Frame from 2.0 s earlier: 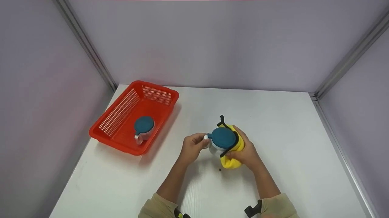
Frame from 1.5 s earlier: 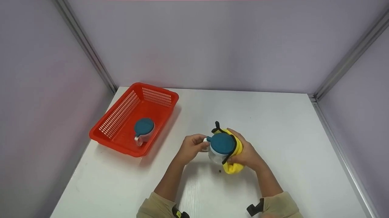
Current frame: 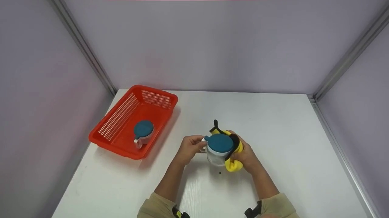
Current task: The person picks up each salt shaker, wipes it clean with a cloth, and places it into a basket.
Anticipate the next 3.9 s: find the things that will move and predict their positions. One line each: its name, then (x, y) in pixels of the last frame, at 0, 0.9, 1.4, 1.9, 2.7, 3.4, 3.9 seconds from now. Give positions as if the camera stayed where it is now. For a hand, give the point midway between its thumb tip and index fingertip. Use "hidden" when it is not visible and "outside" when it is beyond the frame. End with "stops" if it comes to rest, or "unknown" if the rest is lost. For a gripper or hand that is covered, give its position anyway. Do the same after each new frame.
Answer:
salt shaker with teal lid: (219, 148) (221, 141) stops
right hand: (228, 144) (232, 139) (232, 140) (231, 142) (238, 145) (237, 144) (233, 142)

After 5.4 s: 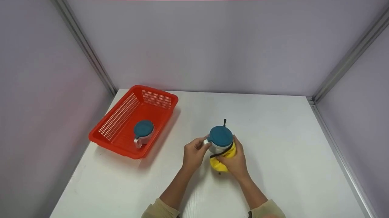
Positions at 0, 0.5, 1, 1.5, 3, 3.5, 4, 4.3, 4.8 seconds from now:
salt shaker with teal lid: (220, 139) (219, 140) (220, 143) (221, 142) (219, 141) (219, 140) (221, 147) (221, 148) (217, 143)
yellow cloth with black trim: (224, 158) (227, 157) (232, 155) (235, 152) (233, 152) (230, 154) (233, 156) (234, 156) (235, 148)
right hand: (224, 145) (225, 146) (229, 145) (234, 142) (238, 140) (237, 139) (234, 137) (234, 135) (241, 134)

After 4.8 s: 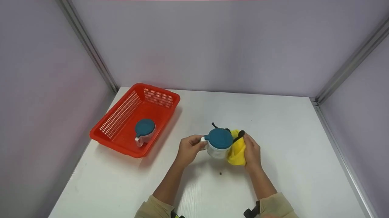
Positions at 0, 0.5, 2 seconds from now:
salt shaker with teal lid: (219, 143) (203, 131) hidden
yellow cloth with black trim: (237, 149) (241, 149) (243, 155)
left hand: (206, 141) (190, 131) unknown

